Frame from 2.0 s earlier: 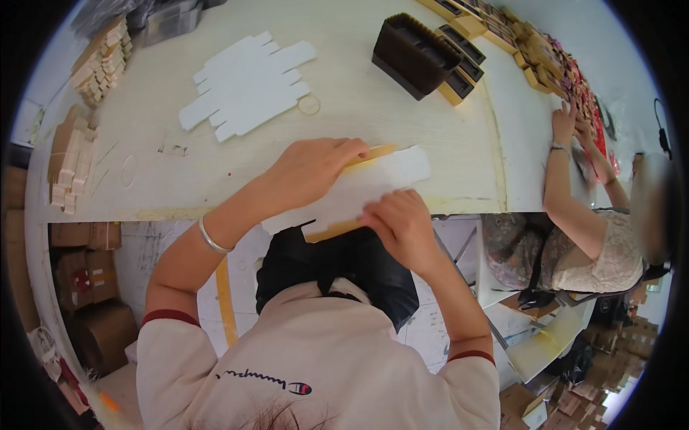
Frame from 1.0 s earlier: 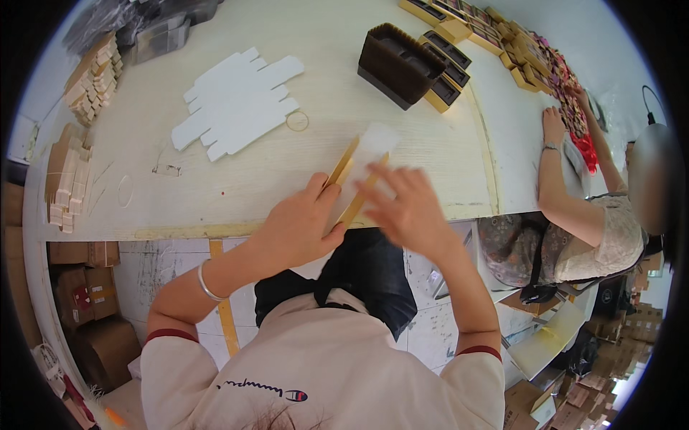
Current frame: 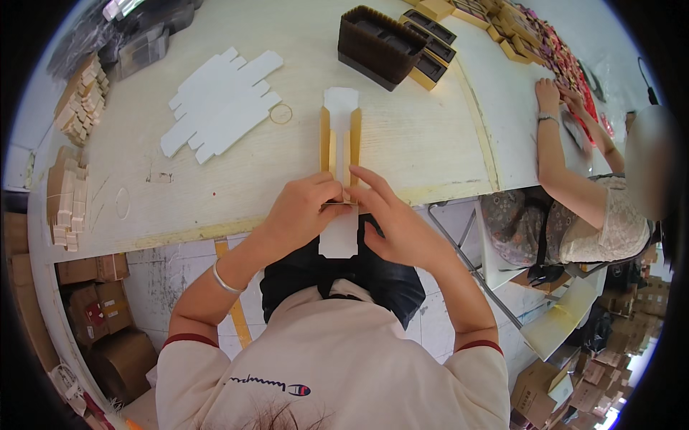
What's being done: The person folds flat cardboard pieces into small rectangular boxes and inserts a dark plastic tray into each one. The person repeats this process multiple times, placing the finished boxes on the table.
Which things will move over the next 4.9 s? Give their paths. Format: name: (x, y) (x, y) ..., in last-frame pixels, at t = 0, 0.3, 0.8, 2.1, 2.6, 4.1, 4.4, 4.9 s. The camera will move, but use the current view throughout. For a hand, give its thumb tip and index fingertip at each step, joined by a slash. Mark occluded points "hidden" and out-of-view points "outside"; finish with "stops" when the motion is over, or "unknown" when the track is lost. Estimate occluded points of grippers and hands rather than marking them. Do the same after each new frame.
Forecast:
gold and white cardboard box: (340, 161) (342, 161) (335, 156) (326, 179) (334, 171) (329, 161) (333, 161) (330, 179)
left hand: (344, 208)/(336, 200) (349, 209)/(348, 189) (339, 194)/(334, 170) (328, 228)/(328, 203) (327, 211)/(323, 199) (329, 196)/(326, 187) (327, 202)/(320, 198) (310, 209)/(310, 191)
right hand: (370, 226)/(350, 204) (361, 216)/(354, 203) (354, 204)/(351, 187) (358, 226)/(347, 205) (347, 212)/(355, 202) (348, 203)/(341, 188) (353, 206)/(344, 199) (346, 197)/(344, 172)

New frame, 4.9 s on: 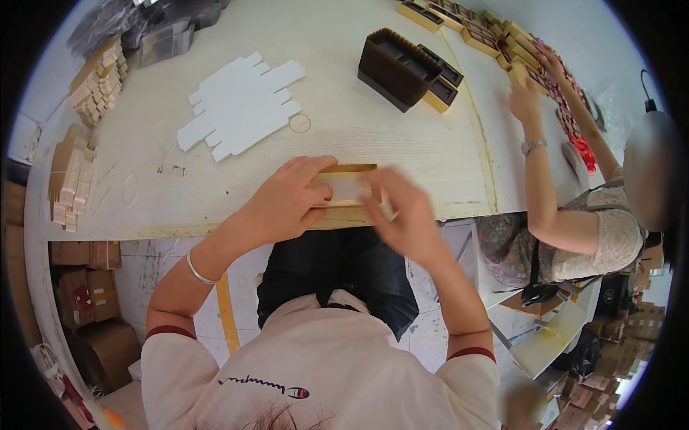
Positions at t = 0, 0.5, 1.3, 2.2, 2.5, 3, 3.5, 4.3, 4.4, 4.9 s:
gold and white cardboard box: (344, 187) (339, 180) (337, 184) (343, 179) (338, 179) (361, 204) (362, 203) (349, 185) (349, 179) (341, 176)
dark plastic tray: hidden hidden hidden (399, 51) (438, 25) (370, 193) (378, 199) (354, 181) (352, 174) (343, 174)
left hand: (322, 214)/(323, 197) (323, 208)/(328, 176) (314, 215)/(323, 160) (322, 206)/(323, 155) (318, 206)/(315, 152) (342, 224)/(354, 166) (337, 221)/(346, 169) (348, 225)/(361, 168) (354, 220)/(360, 160) (342, 221)/(355, 164)
right hand: (358, 205)/(359, 182) (371, 165)/(362, 147) (421, 81)/(429, 82) (434, 72)/(432, 65) (485, 40)/(479, 46) (399, 163)/(399, 178) (405, 229)/(399, 181) (377, 217)/(370, 177) (371, 210)/(362, 178) (367, 219)/(348, 188)

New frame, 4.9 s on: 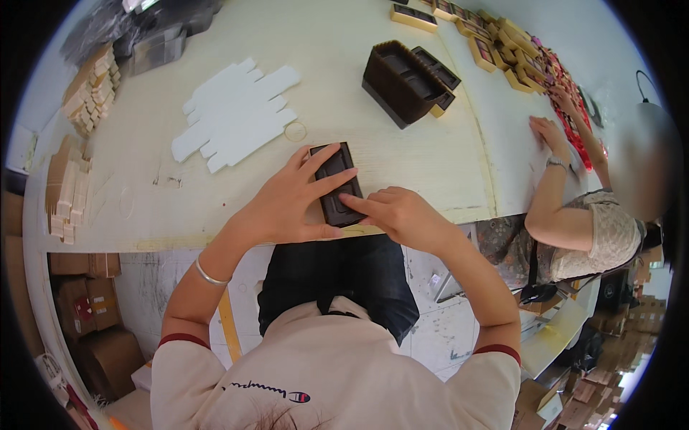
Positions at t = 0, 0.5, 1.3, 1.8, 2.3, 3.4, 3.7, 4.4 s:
gold and white cardboard box: (337, 186) (321, 199) hidden hidden hidden hidden hidden hidden
dark plastic tray: (338, 184) (322, 195) hidden hidden hidden hidden hidden hidden
gold and white cardboard box: (236, 113) (236, 113) (222, 103) (337, 186) (340, 184) (323, 205) (335, 200) (318, 197)
left hand: (339, 232)/(351, 174) (321, 217)/(324, 176) (220, 149)/(218, 145) (317, 221)/(318, 212) (324, 212)/(316, 209) (303, 194)/(318, 170) (327, 176)/(334, 157) (318, 225)/(318, 213)
right hand: (364, 229)/(344, 198) (313, 239)/(333, 197) (434, 162)/(440, 121) (360, 231)/(365, 208) (355, 218)/(357, 217) (339, 226)/(349, 215) (360, 246)/(356, 234) (353, 213)/(354, 195)

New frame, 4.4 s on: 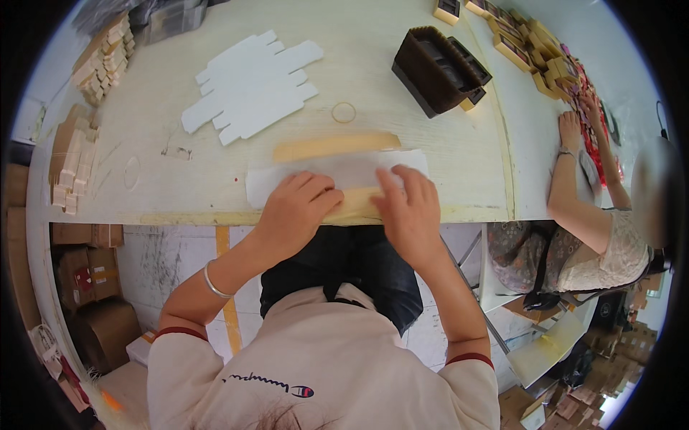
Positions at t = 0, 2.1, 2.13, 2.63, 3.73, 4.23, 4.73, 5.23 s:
gold and white cardboard box: (338, 177) (347, 174) (347, 174) (349, 168) (346, 169) (358, 178) (362, 172) (367, 169)
left hand: (335, 207)/(337, 195) (346, 223)/(346, 213) (345, 223)/(345, 214) (344, 216)/(347, 188) (349, 222)/(348, 201) (350, 223)/(345, 205) (356, 215)/(353, 211) (352, 185)/(356, 191)
right hand: (372, 199)/(376, 180) (353, 234)/(346, 197) (357, 237)/(348, 200) (356, 218)/(354, 207) (374, 215)/(374, 212) (383, 215)/(384, 209) (373, 233)/(361, 203) (369, 214)/(375, 207)

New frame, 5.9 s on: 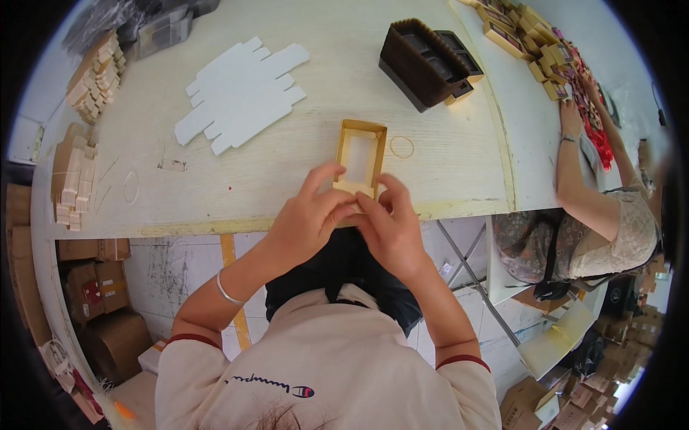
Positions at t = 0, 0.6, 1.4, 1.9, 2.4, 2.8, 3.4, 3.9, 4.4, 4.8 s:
gold and white cardboard box: (358, 164) (357, 179) (349, 153) (351, 149) (350, 160) (359, 169) (346, 169) (347, 171) (353, 169) (354, 174)
dark plastic tray: hidden hidden (425, 46) (421, 44) (448, 80) (363, 166) (345, 166) (346, 167) (354, 165) (356, 168)
left hand: (348, 205)/(346, 200) (335, 225)/(328, 207) (325, 215)/(313, 143) (382, 186)/(351, 111) (328, 187)/(348, 121) (334, 197)/(341, 137) (357, 214)/(363, 149) (359, 197)/(365, 146) (334, 183)/(351, 145) (338, 195)/(356, 144)
right hand: (363, 211)/(360, 199) (399, 189)/(388, 160) (438, 79)/(445, 78) (443, 70)/(452, 76) (505, 63)/(502, 81) (392, 128)/(399, 150) (380, 201)/(378, 193) (366, 207)/(376, 184) (373, 194)/(364, 163) (356, 207)/(361, 160)

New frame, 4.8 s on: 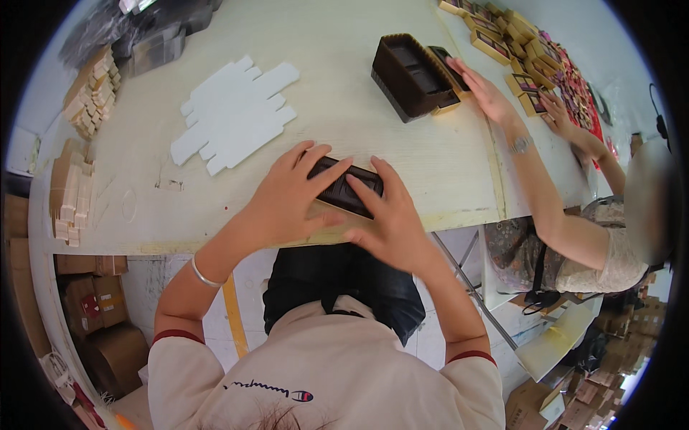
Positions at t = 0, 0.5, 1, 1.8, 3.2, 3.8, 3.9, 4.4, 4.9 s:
gold and white cardboard box: (346, 190) (373, 167) (459, 57) (459, 57) (459, 57) (459, 57) hidden hidden hidden
dark plastic tray: (347, 186) (371, 164) hidden hidden hidden hidden hidden hidden hidden
gold and white cardboard box: (235, 113) (235, 113) (231, 106) (327, 192) (311, 198) (318, 203) (322, 205) (318, 204) (316, 191)
left hand: (330, 211)/(347, 162) (269, 177)/(256, 132) (230, 157)/(229, 146) (314, 241)/(315, 232) (315, 238)/(310, 224) (312, 231)/(309, 219) (308, 211)/(304, 195) (292, 204)/(311, 187) (299, 239)/(301, 226)
right hand: (348, 223)/(352, 178) (404, 198)/(400, 157) (438, 148)/(447, 98) (347, 243)/(347, 233) (337, 227)/(340, 215) (344, 227)/(340, 221) (345, 219)/(337, 216) (340, 239)/(342, 237) (326, 233)/(330, 224)

